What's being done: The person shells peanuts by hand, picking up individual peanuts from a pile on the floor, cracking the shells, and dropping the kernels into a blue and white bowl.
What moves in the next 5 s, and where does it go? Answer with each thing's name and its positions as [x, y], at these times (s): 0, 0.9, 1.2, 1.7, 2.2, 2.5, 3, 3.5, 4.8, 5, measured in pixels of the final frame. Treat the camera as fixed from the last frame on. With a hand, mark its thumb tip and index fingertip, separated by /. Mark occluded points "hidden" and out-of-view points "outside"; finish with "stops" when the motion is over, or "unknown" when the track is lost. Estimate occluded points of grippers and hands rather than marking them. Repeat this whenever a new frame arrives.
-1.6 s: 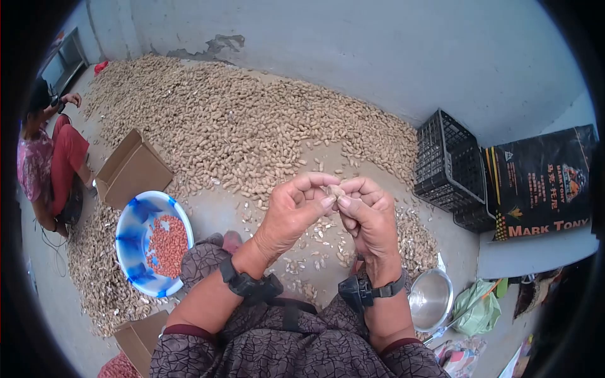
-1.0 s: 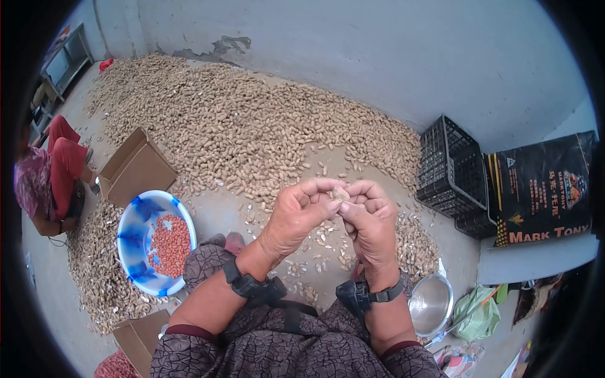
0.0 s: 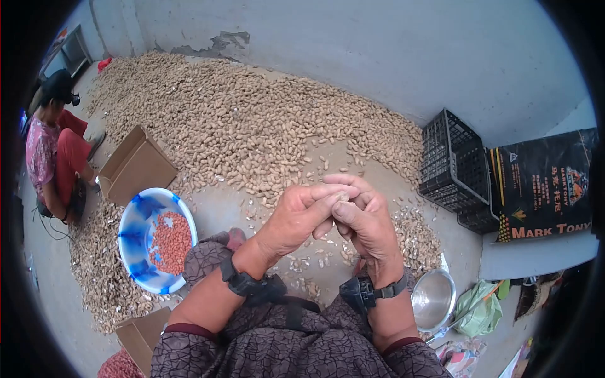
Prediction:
long tan peanut pod: [343, 198] hidden hidden [338, 220] [338, 196] [338, 182] [332, 187] [330, 182] [341, 190] [339, 190]
left hand: [338, 198]/[353, 193] [341, 219]/[355, 204] [342, 207]/[360, 196] [343, 221]/[358, 212] [350, 208]/[354, 209] [336, 184]/[352, 186] [329, 186]/[340, 182] [318, 169]/[338, 169] [332, 181]/[339, 187] [329, 181]/[337, 188]
right hand: [337, 203]/[328, 181] [339, 203]/[327, 193] [348, 203]/[332, 187] [342, 206]/[328, 193] [343, 191]/[329, 186] [344, 184]/[332, 181] [337, 181]/[334, 188] [341, 182]/[335, 181] [355, 185]/[340, 184] [346, 196]/[344, 183]

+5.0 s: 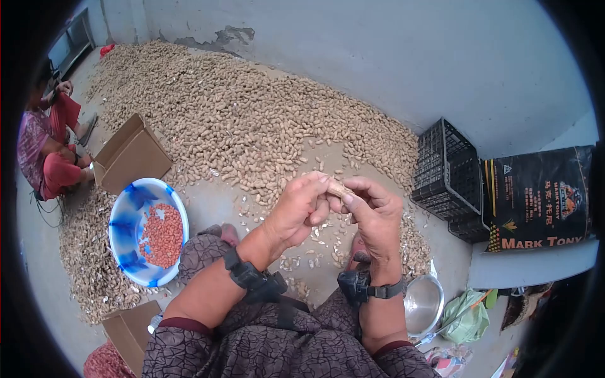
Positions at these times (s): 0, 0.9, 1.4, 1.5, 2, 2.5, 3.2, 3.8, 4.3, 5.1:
long tan peanut pod: [338, 190] [342, 189] [319, 181] [334, 190] [341, 196] [344, 199] [341, 193] [339, 187] [337, 192] [332, 192]
left hand: [330, 180]/[337, 188] [338, 197]/[349, 181] [316, 164]/[322, 179] [328, 177]/[335, 190] [336, 198]/[347, 195] [343, 205]/[354, 194] [345, 212]/[354, 202] [332, 192]/[343, 180] [330, 200]/[346, 186] [326, 182]/[343, 176]
right hand: [345, 197]/[344, 183] [358, 184]/[346, 191] [343, 187]/[338, 182] [333, 194]/[330, 180] [337, 201]/[326, 183] [337, 208]/[325, 190] [337, 198]/[326, 187] [341, 190]/[337, 193] [342, 192]/[339, 196] [350, 185]/[342, 188]

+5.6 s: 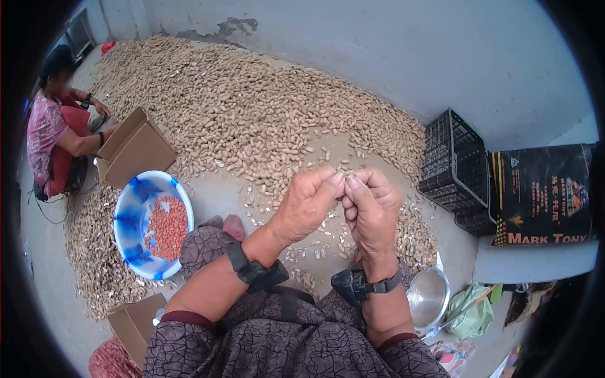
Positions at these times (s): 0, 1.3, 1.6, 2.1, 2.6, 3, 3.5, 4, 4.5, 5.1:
left hand: [341, 178]/[343, 195] [331, 169]/[341, 189] [334, 172]/[344, 190] [330, 188]/[342, 191] [343, 186]/[349, 177] [329, 170]/[336, 185] [333, 169]/[342, 174] [339, 185]/[338, 182] [330, 180]/[329, 185] [343, 173]/[345, 178]
right hand: [351, 179]/[348, 183] [351, 177]/[345, 184] [347, 175]/[340, 183] [352, 176]/[345, 182] [360, 172]/[350, 174] [353, 175]/[347, 181] [349, 175]/[341, 186] [352, 190]/[345, 190] [338, 201]/[339, 200] [349, 182]/[345, 188]

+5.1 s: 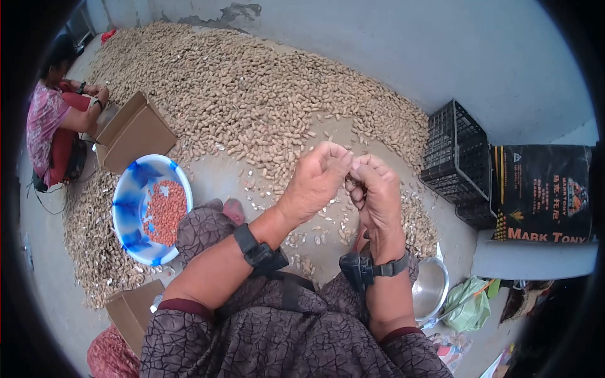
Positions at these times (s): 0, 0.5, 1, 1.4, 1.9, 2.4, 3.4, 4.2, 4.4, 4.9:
long tan peanut pod: [352, 163] [353, 167] [356, 167] [344, 186] [358, 190] hidden hidden hidden hidden hidden
handful of red peanut kernels: hidden hidden hidden hidden [330, 199] [261, 172] [281, 150] [283, 146] [277, 146] [270, 142]
left hand: [349, 153]/[351, 159] [346, 153]/[348, 164] [350, 163]/[355, 164] [338, 188]/[354, 172] [325, 197]/[348, 191] [271, 137]/[282, 158] [279, 132]/[278, 145] [280, 130]/[277, 148] [275, 132]/[272, 149] [269, 129]/[267, 148]
right hand: [354, 163]/[351, 169] [360, 166]/[360, 170] [357, 168]/[350, 157] [349, 186]/[339, 179] [360, 189]/[356, 183] [358, 212]/[358, 218] [347, 209]/[347, 213] [352, 202]/[356, 201] [350, 194]/[347, 192] [330, 205]/[332, 202]

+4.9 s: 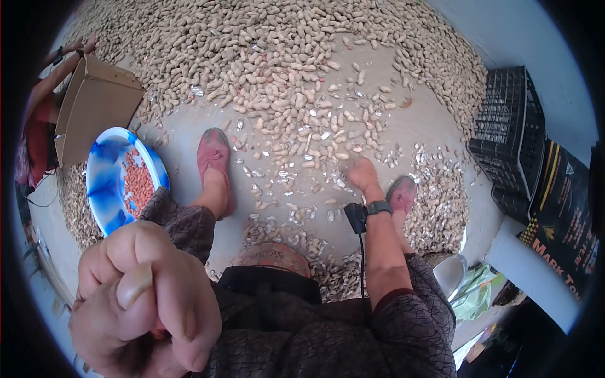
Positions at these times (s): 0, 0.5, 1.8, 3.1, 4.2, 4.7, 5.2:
handful of red peanut kernels: [159, 332] [139, 337] hidden hidden hidden hidden hidden
tan peanut pod: hidden hidden outside hidden [418, 327] [391, 326] [425, 345]
left hand: [130, 277]/[165, 316] [111, 296]/[157, 329] outside outside/[435, 346] [412, 307]/[442, 290] [397, 287]/[404, 308] [420, 292]/[418, 312]
right hand: [352, 170]/[356, 165] [343, 157]/[346, 157] outside outside/[381, 355] [460, 345]/[437, 346] [365, 348]/[397, 356] outside/[448, 367]

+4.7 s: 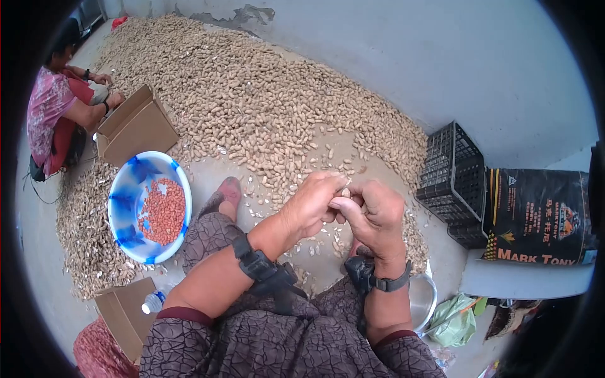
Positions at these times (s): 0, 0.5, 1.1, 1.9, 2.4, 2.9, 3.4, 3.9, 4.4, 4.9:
tan peanut pod: [345, 191] [359, 190] [369, 202] hidden hidden hidden hidden hidden hidden hidden
tan peanut pod: hidden hidden hidden [375, 197] [355, 184] [363, 195] [357, 204] [350, 191] [355, 201] hidden
left hand: [343, 178]/[349, 191] [350, 176]/[355, 190] [351, 197]/[351, 221] [372, 206]/[376, 200] [353, 186]/[364, 183] [362, 204]/[367, 188] [355, 212]/[354, 207] [348, 192]/[364, 184] [346, 200]/[364, 183] [341, 179]/[353, 190]
right hand: [338, 198]/[351, 198] [372, 182]/[366, 183] [376, 191]/[372, 194] [385, 168]/[357, 186] [379, 170]/[362, 182] [378, 184]/[367, 195] [366, 197]/[359, 208] [383, 194]/[369, 201] [360, 204]/[354, 197] [380, 190]/[366, 207]

